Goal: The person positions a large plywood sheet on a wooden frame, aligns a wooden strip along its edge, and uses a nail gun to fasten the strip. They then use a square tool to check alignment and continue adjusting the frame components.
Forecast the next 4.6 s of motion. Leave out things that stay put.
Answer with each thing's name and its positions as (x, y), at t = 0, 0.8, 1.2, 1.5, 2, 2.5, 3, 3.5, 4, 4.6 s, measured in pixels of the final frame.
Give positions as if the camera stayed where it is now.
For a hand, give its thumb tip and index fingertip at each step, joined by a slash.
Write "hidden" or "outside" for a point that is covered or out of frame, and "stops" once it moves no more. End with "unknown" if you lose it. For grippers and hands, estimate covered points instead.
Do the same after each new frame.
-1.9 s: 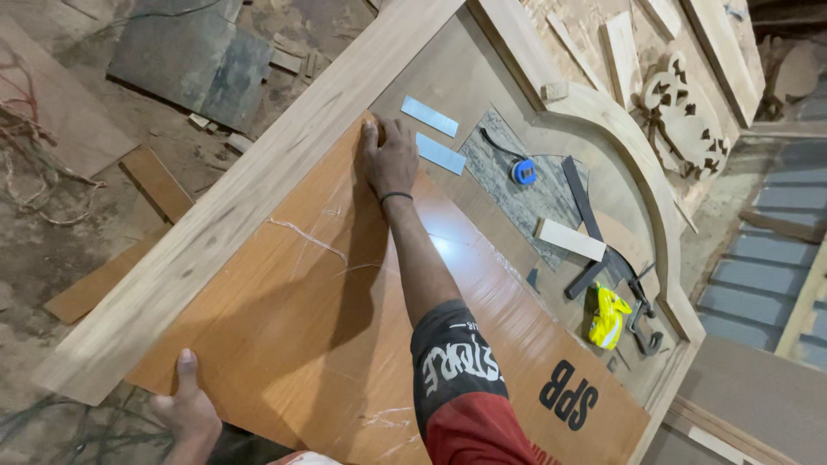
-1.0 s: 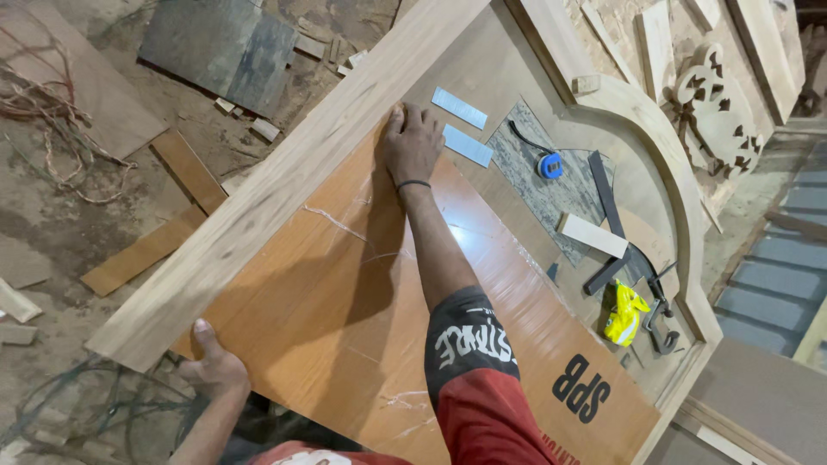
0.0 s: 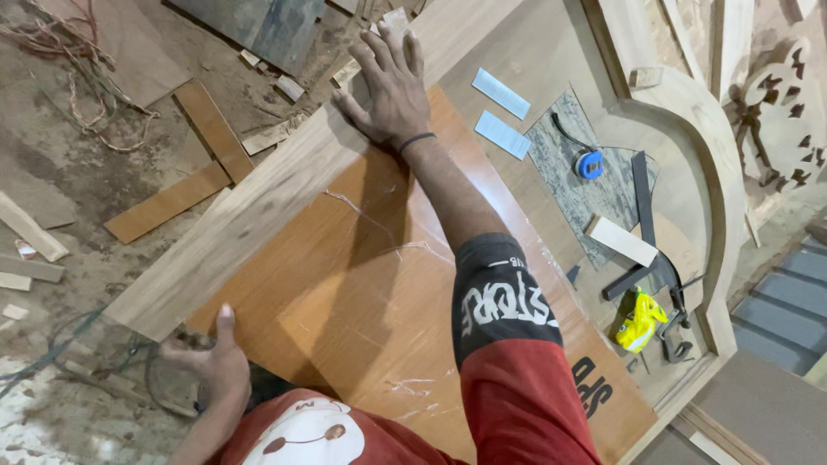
orange plywood sheet with SPB logo: (407, 297) (404, 301) (429, 294) (405, 278) (401, 303) (412, 291) (410, 299) (394, 293) (399, 301) (420, 330)
left hand: (226, 312)/(172, 323) (375, 211)/(342, 146) (373, 212)/(340, 146) (375, 214)/(339, 149) (378, 262)/(382, 198) (331, 295)/(286, 250) (332, 293)/(290, 246) (310, 288)/(284, 249) (334, 315)/(313, 252) (310, 291)/(280, 255)
right hand: (337, 92)/(354, 40) (341, 81)/(358, 30) (391, 88)/outside (353, 101)/(374, 22) (382, 72)/(423, 36) (400, 59)/(441, 17) (279, 234)/(282, 142) (254, 205)/(262, 165) (240, 199)/(247, 164) (260, 218)/(300, 180)

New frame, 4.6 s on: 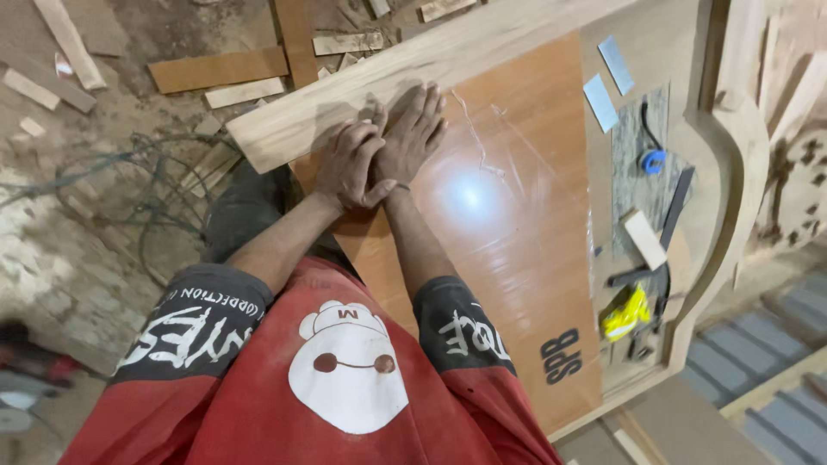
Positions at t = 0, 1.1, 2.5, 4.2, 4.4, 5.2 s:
orange plywood sheet with SPB logo: (485, 245) (492, 240) (541, 244) (504, 283) (526, 288) (535, 255)
left hand: (396, 182)/(381, 139) (305, 171)/(291, 111) (533, 137)/(545, 89) unknown
right hand: (378, 98)/(428, 75) (366, 138)/(411, 136) (539, 168)/(557, 168) (564, 305)/(573, 308) (564, 304)/(573, 305) (549, 255)/(567, 246)

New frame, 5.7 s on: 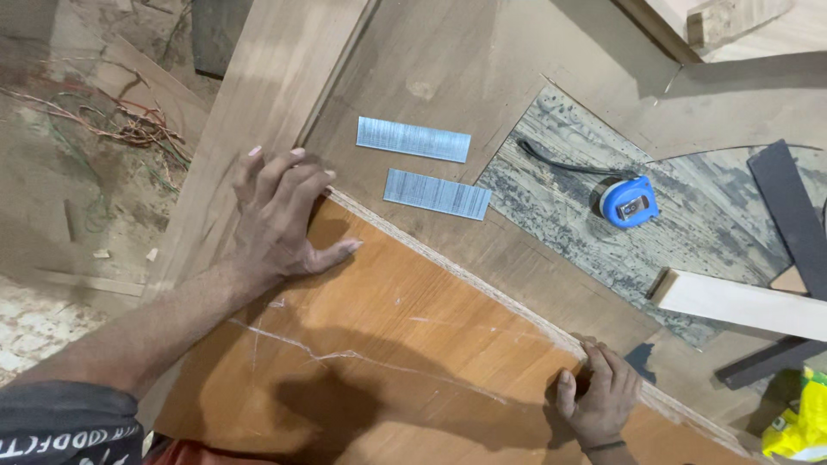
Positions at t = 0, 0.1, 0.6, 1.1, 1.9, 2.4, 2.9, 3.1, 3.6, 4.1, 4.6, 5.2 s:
orange plywood sheet with SPB logo: (452, 413) (449, 413) (459, 413) (453, 415) (456, 425) (481, 412) (479, 419) (489, 430) (475, 452) (449, 444) (455, 405) (422, 421)
black metal try square: (808, 245) (808, 245) (808, 245) (808, 245) (808, 245) (808, 245) (801, 245) (822, 265) outside (621, 240) (491, 58) (508, 67)
left hand: (359, 242)/(328, 179) (365, 249)/(338, 192) (372, 245)/(342, 195) (377, 239)/(336, 204) (367, 226)/(343, 190) (351, 195)/(323, 178) (350, 196)/(319, 181) (357, 202)/(330, 180) (370, 210)/(340, 183) (377, 241)/(359, 170) (377, 227)/(367, 159) (350, 218)/(303, 137)
right hand: (565, 367)/(591, 344) (565, 368)/(592, 344) (567, 367)/(593, 346) (570, 365)/(596, 342) (570, 358)/(600, 339) (622, 341)/(670, 335) (762, 334)/(804, 358) (781, 327)/(772, 333) (716, 424)/(726, 442) (532, 279)/(541, 309) (382, 115)/(453, 104) (395, 69)/(426, 97)

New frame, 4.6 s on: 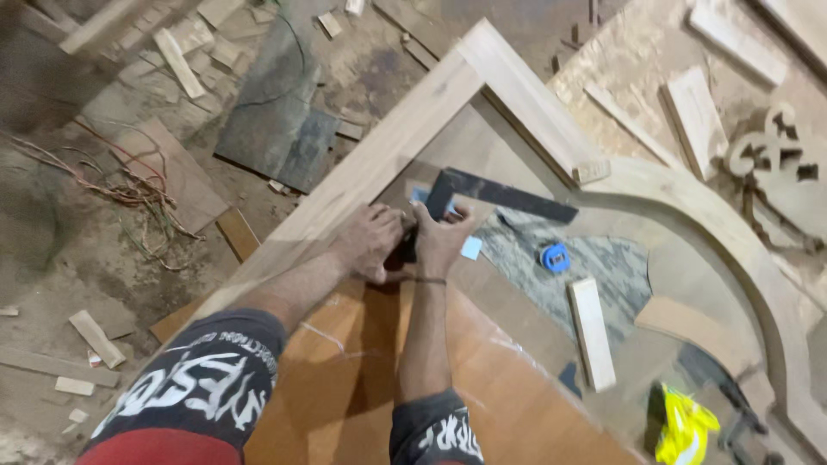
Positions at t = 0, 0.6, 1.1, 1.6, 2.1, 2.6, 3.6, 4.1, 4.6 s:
orange plywood sheet with SPB logo: (446, 413) (443, 388) (439, 357) (437, 357) (437, 359) (439, 362) stops
left hand: (398, 273)/(401, 227) (395, 256)/(379, 202) (397, 263)/(378, 205) stops
right hand: (418, 202)/(456, 204) (429, 179)/(441, 198) (425, 172)/(425, 189) (417, 177)/(422, 192) (422, 174)/(425, 189) (415, 177)/(420, 188) (416, 180)/(424, 187) (418, 186)/(428, 194) (410, 187)/(420, 191)

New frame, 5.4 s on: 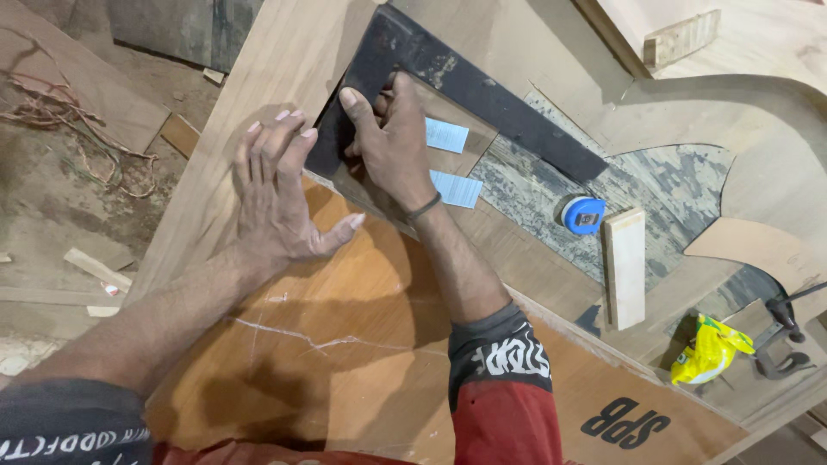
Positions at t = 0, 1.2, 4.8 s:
orange plywood sheet with SPB logo: (420, 372) (427, 378) (440, 445)
left hand: (362, 218)/(308, 135) (365, 225)/(327, 160) unknown
right hand: (346, 89)/(368, 85) (343, 98)/(370, 97) (266, 446)/outside

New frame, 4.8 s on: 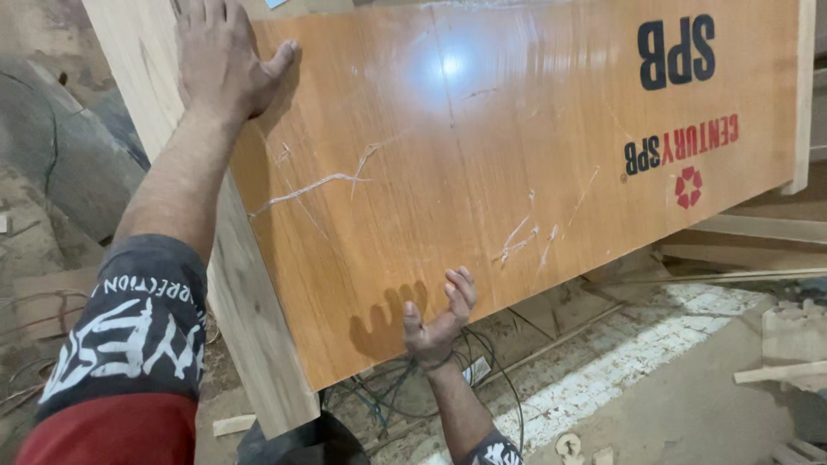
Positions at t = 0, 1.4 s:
orange plywood sheet with SPB logo: (517, 161) (529, 128)
right hand: (408, 311)/(446, 295) (292, 134)/(313, 62)

